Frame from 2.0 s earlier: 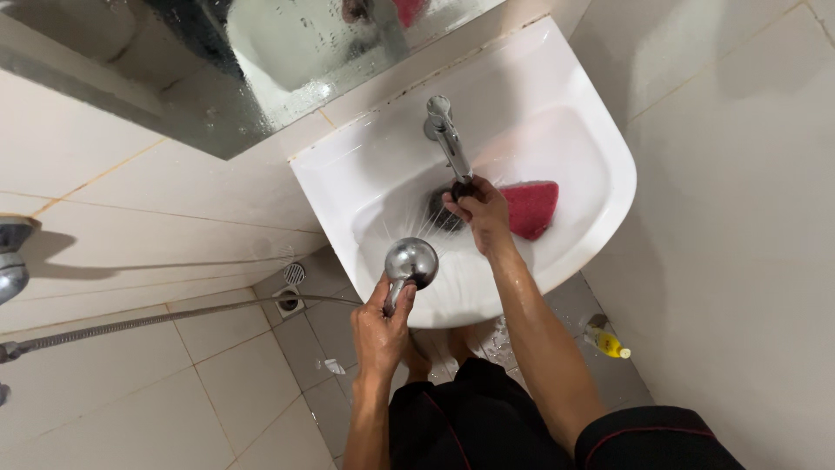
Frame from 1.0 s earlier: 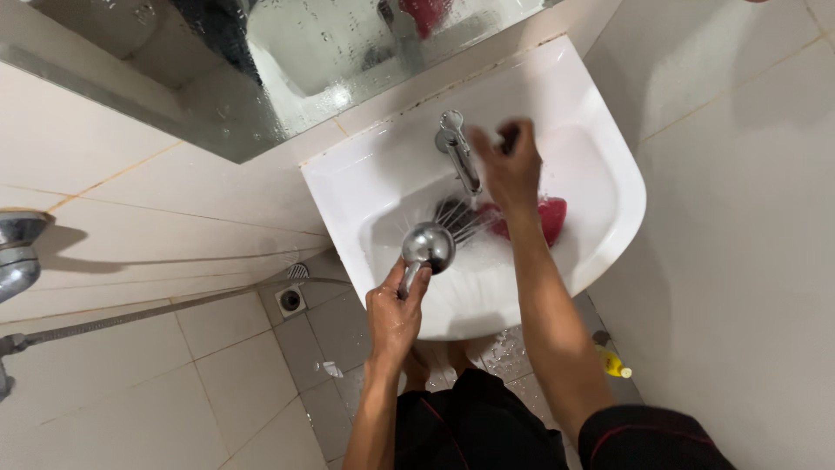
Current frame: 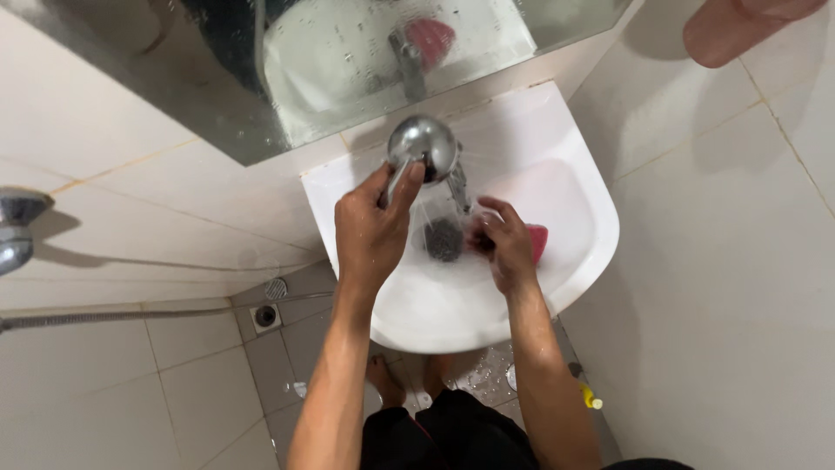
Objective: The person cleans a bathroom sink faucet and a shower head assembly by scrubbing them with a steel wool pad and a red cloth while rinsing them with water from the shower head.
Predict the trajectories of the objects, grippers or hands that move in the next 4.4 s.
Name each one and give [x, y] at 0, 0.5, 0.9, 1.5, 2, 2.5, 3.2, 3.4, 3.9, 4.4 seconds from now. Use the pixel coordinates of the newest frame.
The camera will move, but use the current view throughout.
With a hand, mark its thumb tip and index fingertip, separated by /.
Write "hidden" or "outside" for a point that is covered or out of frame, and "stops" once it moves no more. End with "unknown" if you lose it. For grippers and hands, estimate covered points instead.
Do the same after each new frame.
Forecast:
chrome shower head: [421, 149] [395, 267] [448, 301] [476, 314] [437, 327] [394, 333] [353, 278] [362, 220] [503, 135] [526, 106]
small round black plug: [481, 240] [433, 280] [475, 318] hidden hidden [472, 334] [483, 310] hidden hidden hidden
left hand: [421, 168]/[411, 162] [390, 290]/[368, 256] [460, 330]/[418, 291] [481, 356]/[446, 305] [441, 354]/[404, 309] [394, 359]/[376, 317] [358, 306]/[328, 269] [372, 245]/[332, 208] [512, 159]/[463, 115] [534, 125]/[490, 82]
right hand: [485, 219]/[479, 208] [434, 251]/[409, 255] [475, 292]/[459, 294] [515, 298]/[495, 309] [468, 301]/[441, 311] [465, 330]/[458, 315] [482, 303]/[473, 288] [532, 275]/[525, 255] [534, 180]/[525, 145] [532, 154]/[529, 124]

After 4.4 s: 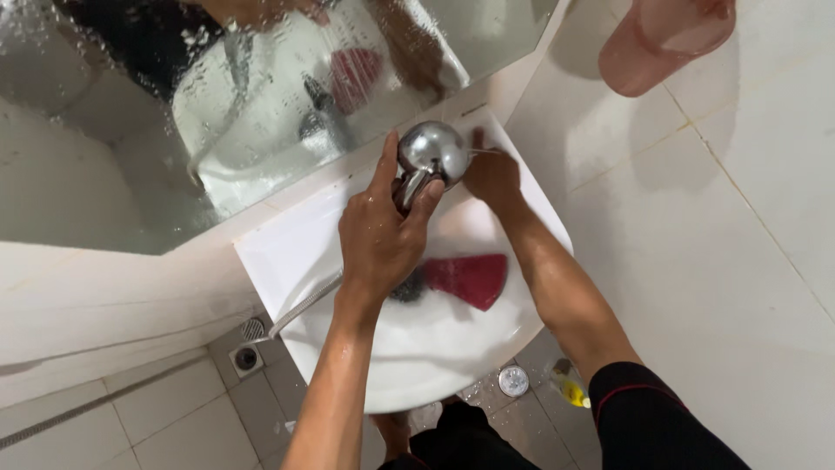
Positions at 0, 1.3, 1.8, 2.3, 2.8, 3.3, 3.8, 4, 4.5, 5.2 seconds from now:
chrome shower head: [433, 154] [402, 184] [444, 317] [383, 372] [349, 374] [350, 368] [367, 359] [366, 343] [362, 331] [369, 311]
steel wool pad: [407, 286] [407, 286] [407, 286] [407, 286] [433, 265] [449, 267] [471, 269] [434, 239] [456, 288] [438, 254]
red cloth: [470, 279] [470, 279] [470, 279] [484, 281] [429, 249] [607, 333] [519, 391] stops
left hand: [442, 180]/[391, 127] [418, 220]/[371, 170] [467, 346]/[416, 307] [398, 408]/[355, 353] [366, 411]/[325, 353] [360, 403]/[325, 343] [381, 391]/[342, 335] [380, 376]/[339, 325] [367, 344]/[342, 304] [374, 338]/[346, 295]
right hand: [476, 162]/[470, 129] [451, 184]/[441, 180] [505, 296]/[470, 289] [466, 295]/[484, 261] [418, 275]/[421, 261] [545, 370]/[583, 349] [460, 277]/[483, 247] [420, 238]/[433, 213] [439, 271]/[443, 241] [428, 245]/[434, 231]

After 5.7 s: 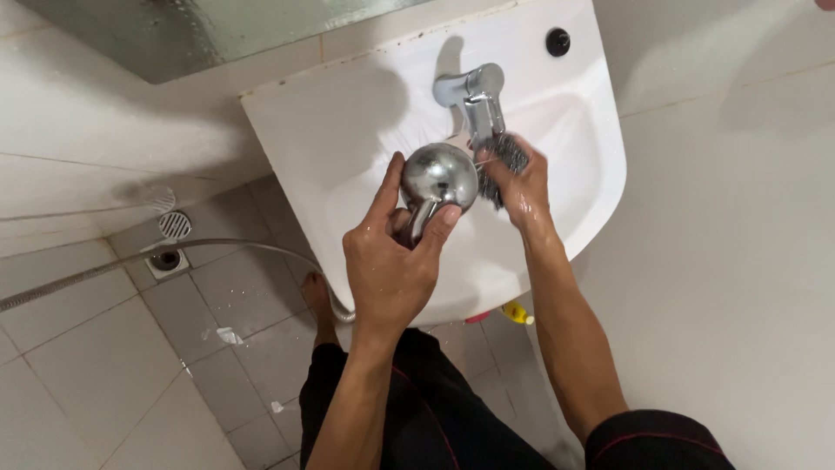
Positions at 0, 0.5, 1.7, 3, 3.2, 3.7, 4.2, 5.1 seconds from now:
chrome shower head: [440, 180] [439, 185] [431, 212] [403, 207] [416, 204] [437, 219] [418, 186] [367, 137]
steel wool pad: [501, 167] [504, 172] [607, 165] [494, 190] [468, 129] [426, 111] [414, 116] [405, 28]
left hand: [453, 220]/[398, 167] [454, 214]/[399, 168] [439, 239]/[400, 188] [411, 237]/[367, 179] [422, 241]/[379, 183] [442, 250]/[406, 194] [428, 219]/[386, 167] [376, 168]/[333, 120]
right hand: [481, 172]/[483, 155] [480, 165]/[479, 153] [522, 165]/[537, 152] [504, 186]/[533, 179] [493, 162]/[534, 143] [470, 122]/[506, 115] [464, 114]/[483, 111] [474, 67]/[510, 29]

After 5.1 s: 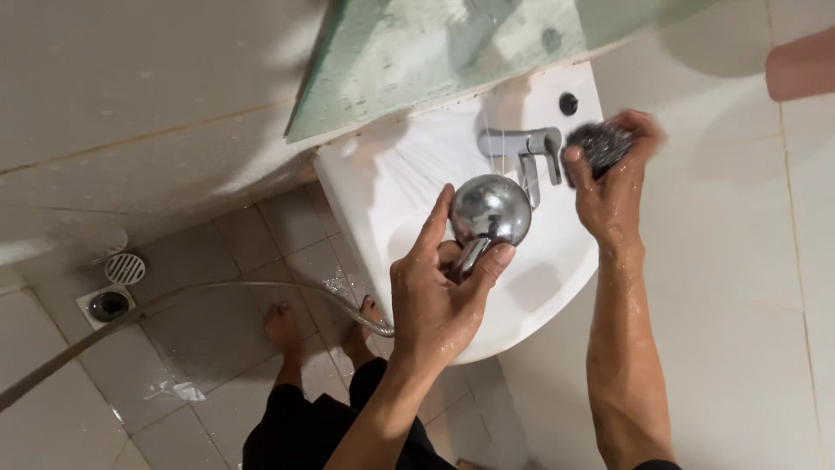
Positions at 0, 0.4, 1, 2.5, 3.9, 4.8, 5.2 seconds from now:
chrome shower head: [491, 213] [474, 200] [481, 164] [525, 251] [524, 240] [444, 85] [462, 68]
steel wool pad: [596, 151] [496, 125] [504, 192] [498, 168] [501, 116] [465, 77] [497, 95]
left hand: [511, 248]/[443, 187] [492, 236]/[433, 179] [504, 196]/[434, 142] [537, 281]/[507, 236] [536, 262]/[493, 223] [470, 99]/[387, 70] [496, 83]/[406, 48]
right hand: [559, 144]/[598, 118] [513, 134]/[502, 111] [515, 216]/[500, 197] [490, 164]/[497, 137] [498, 128]/[497, 102] [487, 79]/[466, 56] [505, 89]/[487, 77]

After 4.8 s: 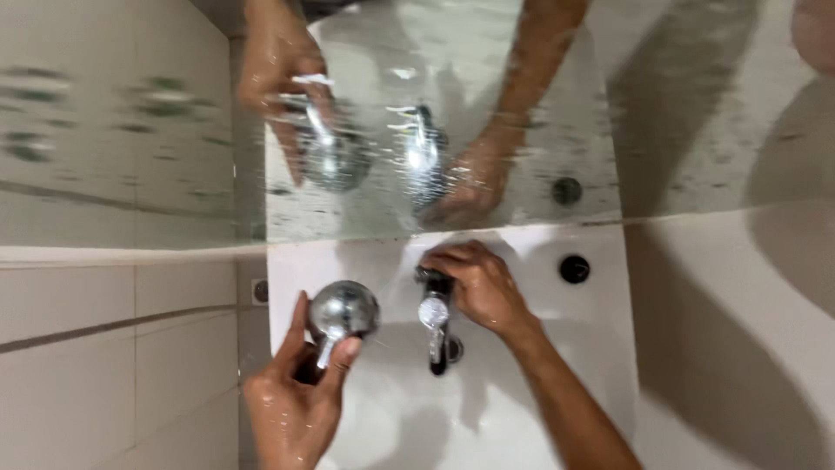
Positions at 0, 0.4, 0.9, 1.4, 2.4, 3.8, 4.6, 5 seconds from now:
chrome shower head: [343, 313] [347, 308] [330, 301] [310, 323] [243, 335] [220, 321] [214, 346] [250, 340]
steel wool pad: [436, 275] [468, 296] [475, 264] [460, 261] [533, 300] [362, 382] [397, 415] [397, 415]
left hand: [356, 333]/[295, 297] [361, 334]/[317, 279] [339, 336]/[313, 279] [323, 359]/[295, 295] [249, 371]/[226, 312] [215, 354]/[207, 296] [210, 378]/[200, 310] [244, 372]/[244, 325]
right hand: [468, 277]/[436, 259] [482, 292]/[461, 277] [492, 277]/[474, 257] [467, 287]/[480, 281] [537, 294]/[555, 272] [373, 386]/[379, 356] [314, 257]/[344, 256] [316, 288]/[334, 272]

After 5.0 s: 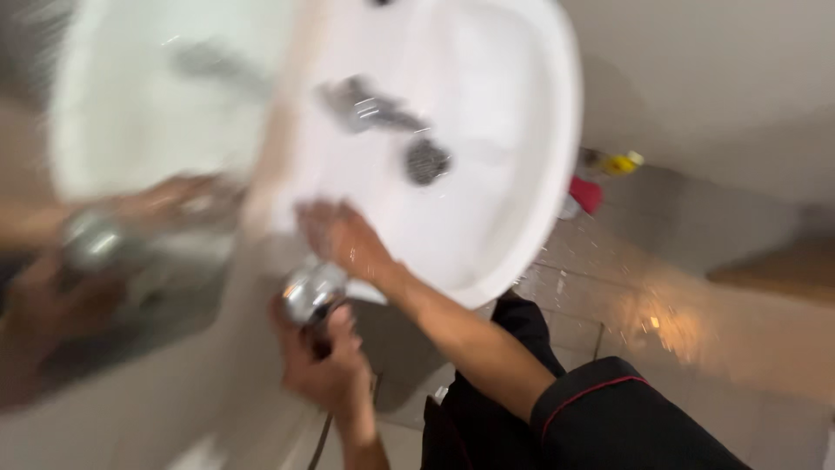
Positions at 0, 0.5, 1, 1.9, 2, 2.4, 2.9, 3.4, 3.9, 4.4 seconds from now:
chrome shower head: [314, 292] hidden hidden [374, 357] [361, 348] [340, 346] [331, 379] [350, 384] [357, 406] [341, 350]
red cloth: [586, 196] [586, 196] [608, 203] [701, 279] [712, 267] [409, 292] [344, 237] [347, 270] [347, 230] [446, 127]
left hand: [342, 310]/[298, 294] [537, 259]/[492, 238] [600, 222]/[570, 206] [406, 357]/[357, 345] [383, 366]/[329, 356] [370, 368]/[295, 353] [358, 396]/[287, 378] [390, 401]/[305, 399] [399, 419]/[312, 429] [378, 361]/[293, 359]
right hand: [317, 237]/[309, 213] [685, 251]/[682, 245] [613, 229]/[605, 205] [695, 266]/[717, 237] [704, 250]/[738, 215] [405, 269]/[407, 208] [328, 211]/[334, 169] [358, 232]/[361, 210] [349, 236]/[347, 220] [479, 188]/[450, 138]

